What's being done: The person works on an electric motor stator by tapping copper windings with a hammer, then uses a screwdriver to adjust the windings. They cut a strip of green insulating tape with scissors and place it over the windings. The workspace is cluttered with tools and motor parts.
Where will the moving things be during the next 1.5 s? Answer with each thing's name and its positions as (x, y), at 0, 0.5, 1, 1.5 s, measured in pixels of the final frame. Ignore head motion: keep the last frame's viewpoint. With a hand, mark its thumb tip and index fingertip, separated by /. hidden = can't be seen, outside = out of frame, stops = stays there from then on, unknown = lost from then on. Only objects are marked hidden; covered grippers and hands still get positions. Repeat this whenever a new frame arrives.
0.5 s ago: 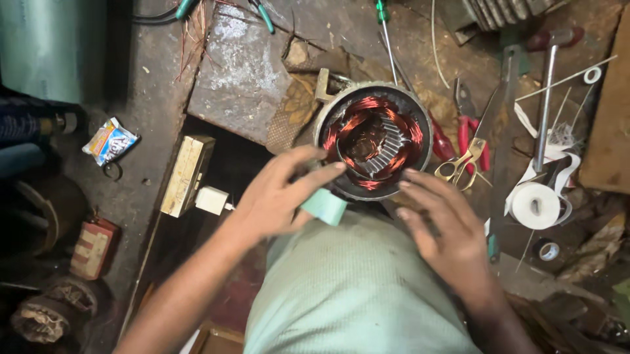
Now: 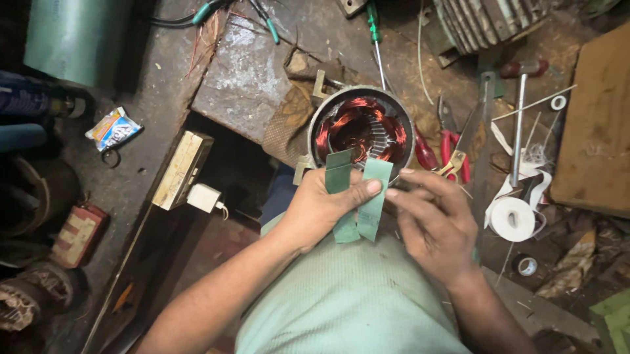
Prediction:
light green insulating strip: (372, 199) (364, 192) (359, 191) (370, 199)
dark green insulating strip: (340, 179) (402, 184) (397, 166) (396, 162)
left hand: (374, 184)/(374, 195) (369, 195)/(374, 175) (341, 192)/(356, 169) (351, 196)/(366, 175)
right hand: (397, 207)/(388, 196) (411, 208)/(417, 187) (414, 193)/(405, 167) (409, 186)/(396, 166)

